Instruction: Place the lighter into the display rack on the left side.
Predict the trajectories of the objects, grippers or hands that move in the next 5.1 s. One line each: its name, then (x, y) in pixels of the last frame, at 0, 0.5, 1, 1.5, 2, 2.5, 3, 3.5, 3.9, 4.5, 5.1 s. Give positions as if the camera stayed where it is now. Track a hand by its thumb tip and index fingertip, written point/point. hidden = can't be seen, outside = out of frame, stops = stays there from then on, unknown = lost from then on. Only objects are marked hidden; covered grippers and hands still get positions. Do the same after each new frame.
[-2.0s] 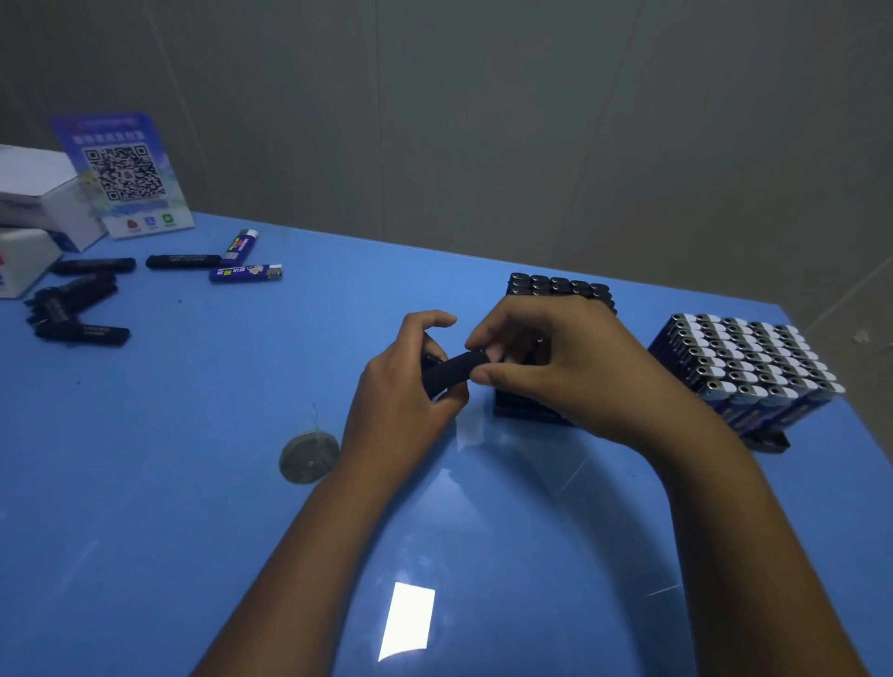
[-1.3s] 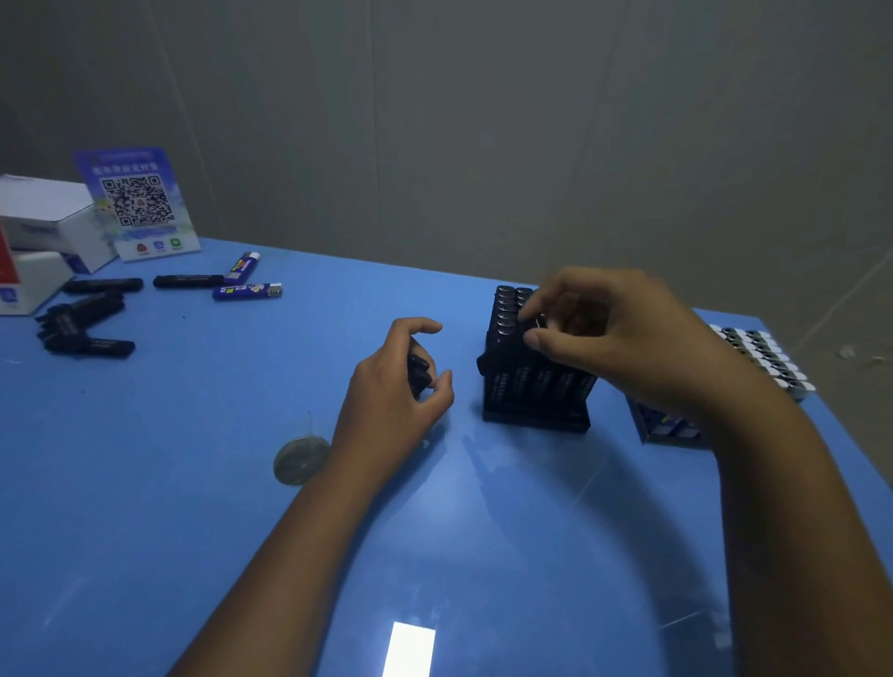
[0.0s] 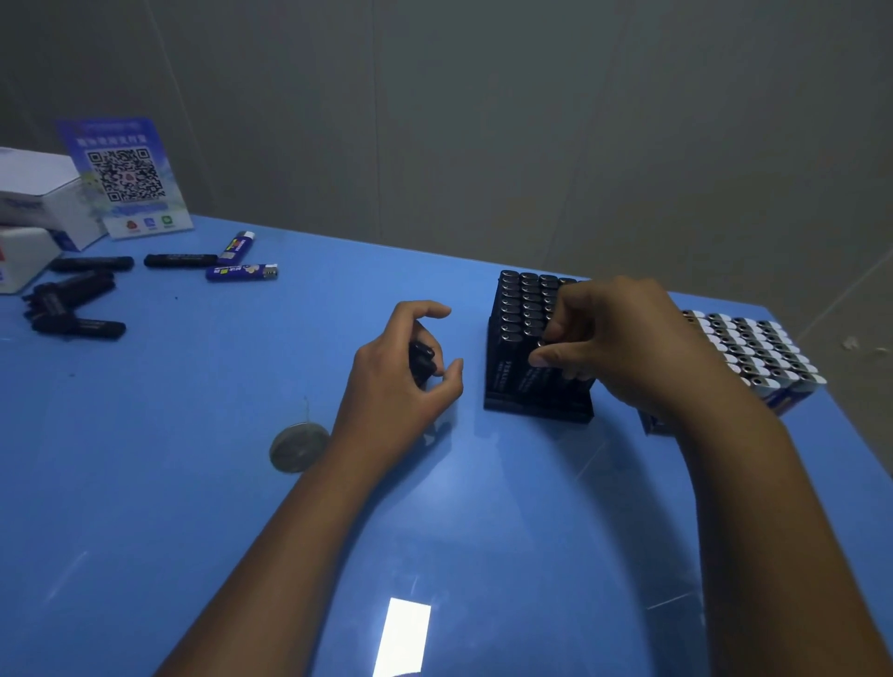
black lighter: hidden hidden (433, 370) (440, 365) (480, 324) (548, 322) (567, 351) (557, 368) (557, 369) (553, 371) hidden
black lighter: hidden hidden hidden hidden (428, 374) (424, 363) (439, 366) (436, 365) (438, 366) stops
left hand: (459, 359)/(446, 315) (475, 357)/(452, 302) (467, 376)/(460, 308) (472, 369)/(457, 306) (484, 367)/(454, 310) (474, 364)/(439, 300) (496, 376)/(463, 311) (495, 379)/(463, 313) (491, 381)/(463, 316) (490, 381)/(466, 318) (494, 387)/(468, 311)
right hand: (532, 359)/(561, 346) (524, 342)/(541, 341) (443, 352)/(437, 346) (457, 350)/(453, 352) (512, 287)/(509, 296) (562, 290)/(561, 304) (576, 331)/(589, 317) (564, 361)/(571, 341) (563, 358)/(575, 340) (552, 367)/(560, 350) (488, 340)/(495, 329)

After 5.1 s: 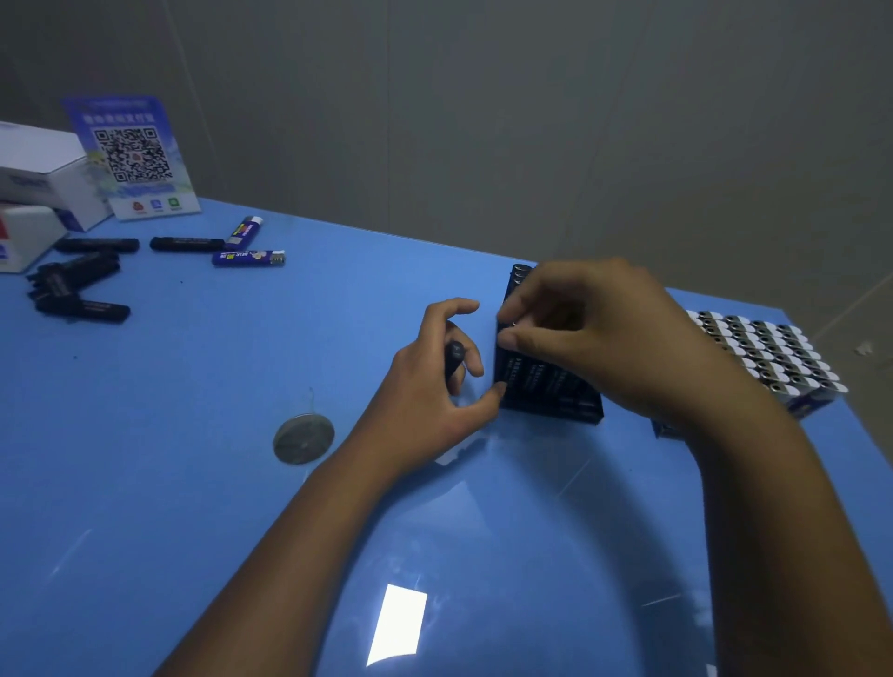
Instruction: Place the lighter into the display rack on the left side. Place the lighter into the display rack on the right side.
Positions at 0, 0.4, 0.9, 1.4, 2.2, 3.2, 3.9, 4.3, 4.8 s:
black lighter: (453, 359) (453, 355) (473, 339) (516, 264) (586, 333) (594, 374) hidden hidden hidden
left hand: (504, 384)/(479, 306) (504, 383)/(475, 301) (494, 383)/(463, 303) (475, 374)/(430, 293) (478, 374)/(443, 298) (480, 378)/(441, 299) (472, 370)/(436, 301) (396, 370)/(352, 309) (142, 347)/(82, 267)
right hand: (500, 337)/(507, 325) (462, 354)/(459, 338) (501, 336)/(503, 317) (538, 298)/(549, 243) (566, 311)/(584, 302) (619, 375)/(601, 339) (522, 322)/(534, 279) (405, 371)/(429, 290) (257, 292)/(289, 207)

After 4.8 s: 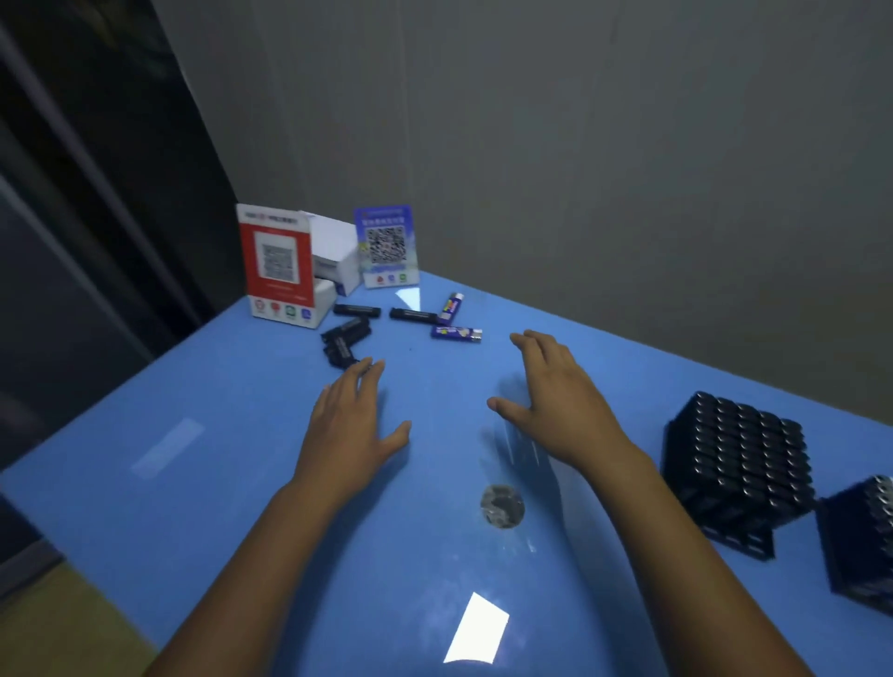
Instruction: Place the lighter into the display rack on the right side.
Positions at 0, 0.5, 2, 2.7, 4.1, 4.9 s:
bunch of black lighters: (346, 338) (346, 338) (377, 331) (388, 340) (567, 454) (596, 509)
left hand: (409, 418)/(379, 356) (356, 374)/(317, 320) (365, 345)/(381, 291) (364, 344)/(377, 319) (591, 494)/(573, 398) (623, 541)/(611, 453)
right hand: (490, 395)/(516, 329) (413, 349)/(437, 309) (422, 311)/(437, 266) (452, 320)/(466, 282) (632, 431)/(631, 413) (668, 482)/(672, 484)

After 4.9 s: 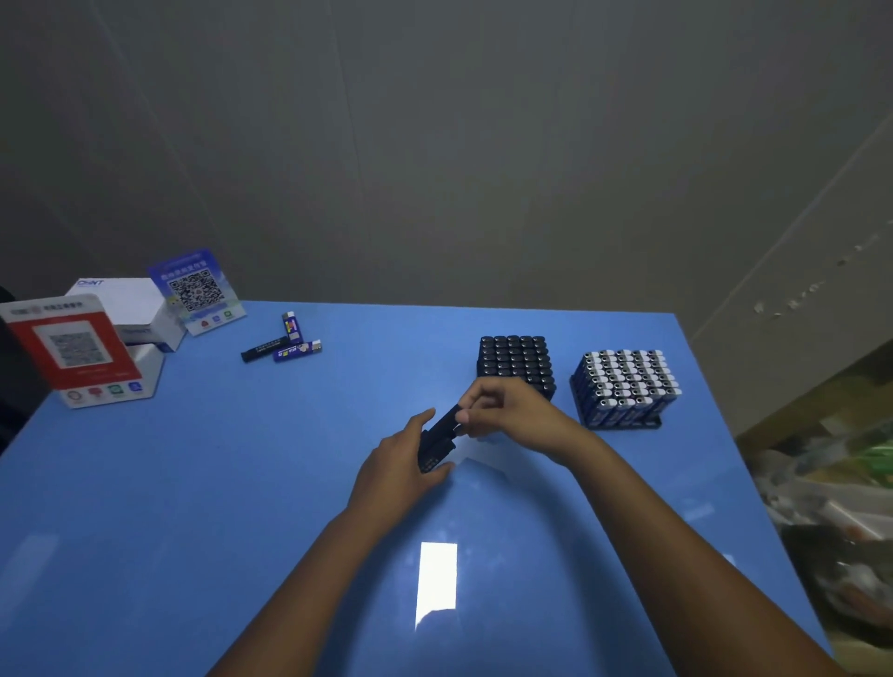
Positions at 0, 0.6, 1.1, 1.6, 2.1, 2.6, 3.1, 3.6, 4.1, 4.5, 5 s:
bunch of black lighters: (434, 448) (440, 427) (450, 421) (480, 434) (496, 440) (491, 442) (470, 437) (455, 439) (441, 441) (438, 442) (433, 437)
black lighter: (445, 424) (481, 387) (520, 372) (559, 399) (558, 400) (552, 401) hidden hidden hidden hidden hidden
black lighter: hidden hidden hidden hidden hidden hidden hidden (464, 429) (487, 396) (509, 388) (506, 418)
left hand: (451, 462)/(431, 407) (454, 440)/(439, 391) (466, 433)/(446, 385) (499, 443)/(475, 395) (514, 447)/(491, 401) (510, 451)/(485, 404) (489, 447)/(469, 398) (469, 447)/(457, 399) (460, 453)/(448, 403) (454, 452)/(444, 405) (445, 445)/(435, 399)
right hand: (457, 416)/(463, 415) (502, 389)/(500, 381) (525, 393)/(513, 353) (563, 400)/(560, 390) (578, 404)/(563, 388) (565, 408)/(552, 389) (524, 399)/(520, 388) (477, 421)/(474, 419) (518, 391)/(501, 384) (514, 410)/(508, 361) (513, 413)/(508, 389)

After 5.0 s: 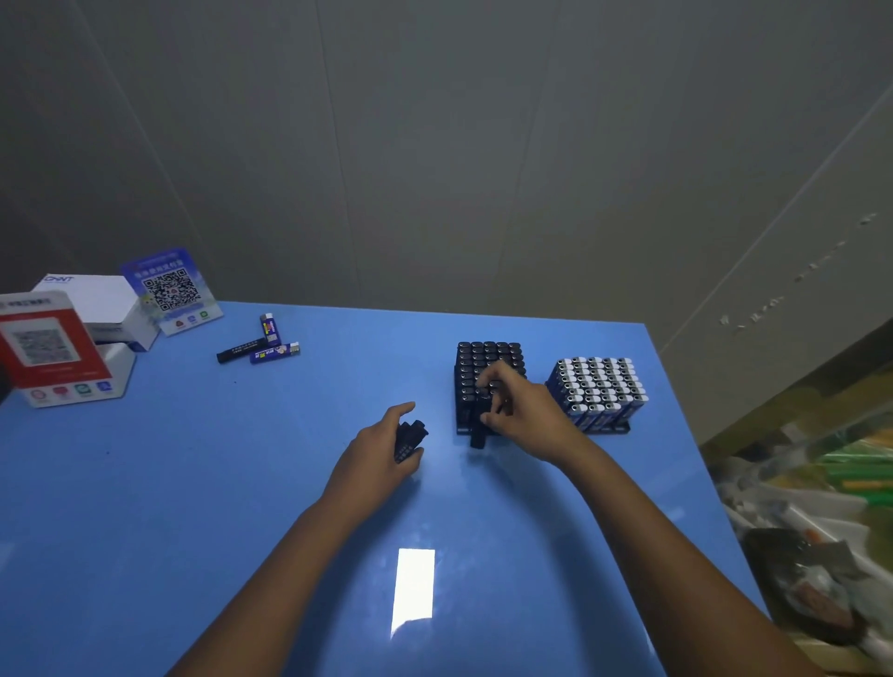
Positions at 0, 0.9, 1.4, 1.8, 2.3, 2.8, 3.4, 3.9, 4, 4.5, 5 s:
bunch of black lighters: (409, 440) (405, 433) (406, 430) (415, 425) (449, 431) (467, 435) (446, 434) (440, 433) stops
black lighter: hidden hidden hidden hidden (457, 422) (476, 425) (497, 406) (486, 413) stops
left hand: (420, 448)/(412, 402) (413, 438)/(404, 395) (414, 435)/(406, 392) (427, 433)/(417, 390) (466, 438)/(455, 394) (489, 445)/(476, 402) (471, 443)/(452, 399) (466, 441)/(445, 396) (464, 442)/(443, 397) (454, 442)/(439, 396) (453, 438)/(437, 393)
right hand: (487, 417)/(482, 393) (493, 417)/(468, 400) (492, 423)/(457, 409) (457, 409)/(450, 397) (468, 425)/(470, 412) (487, 435)/(490, 421) (505, 407)/(507, 394) (499, 414)/(495, 404) (497, 415)/(494, 406) stops

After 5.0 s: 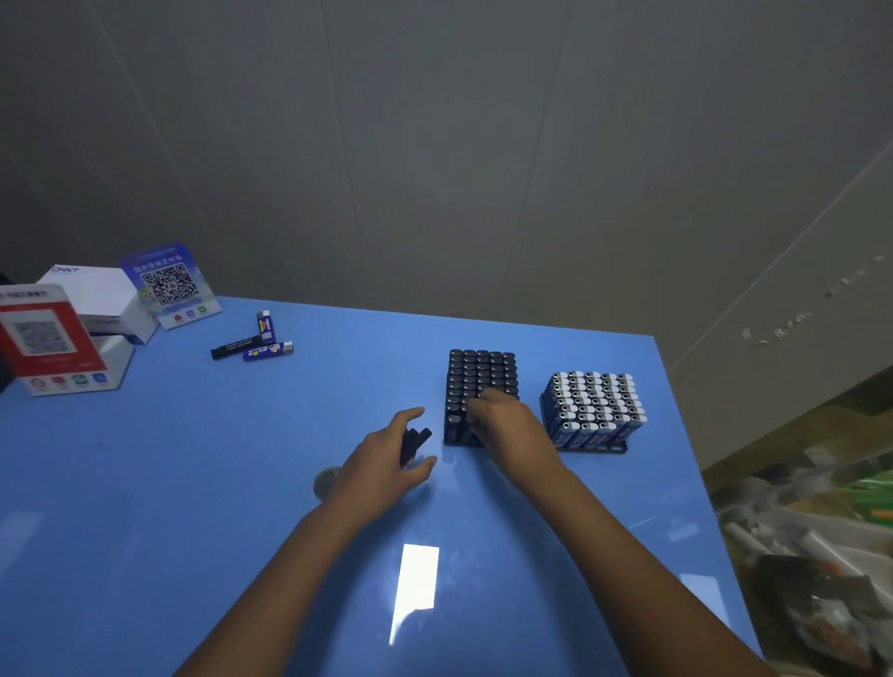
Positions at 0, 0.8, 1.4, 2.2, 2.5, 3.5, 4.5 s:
bunch of black lighters: (414, 444) (459, 438) (428, 430) (424, 433) (418, 435) (416, 444) (475, 448)
black lighter: hidden (467, 431) (492, 403) (497, 398) (486, 417) (485, 429) hidden
left hand: (434, 452)/(421, 403) (482, 453)/(471, 402) (452, 444)/(437, 394) (447, 445)/(435, 395) (441, 448)/(429, 399) (437, 458)/(429, 408) (486, 464)/(477, 406)
right hand: (483, 422)/(481, 426) (475, 439)/(479, 432) (509, 417)/(509, 395) (496, 415)/(497, 390) (492, 417)/(493, 401) (497, 430)/(492, 426) (503, 445)/(502, 435)

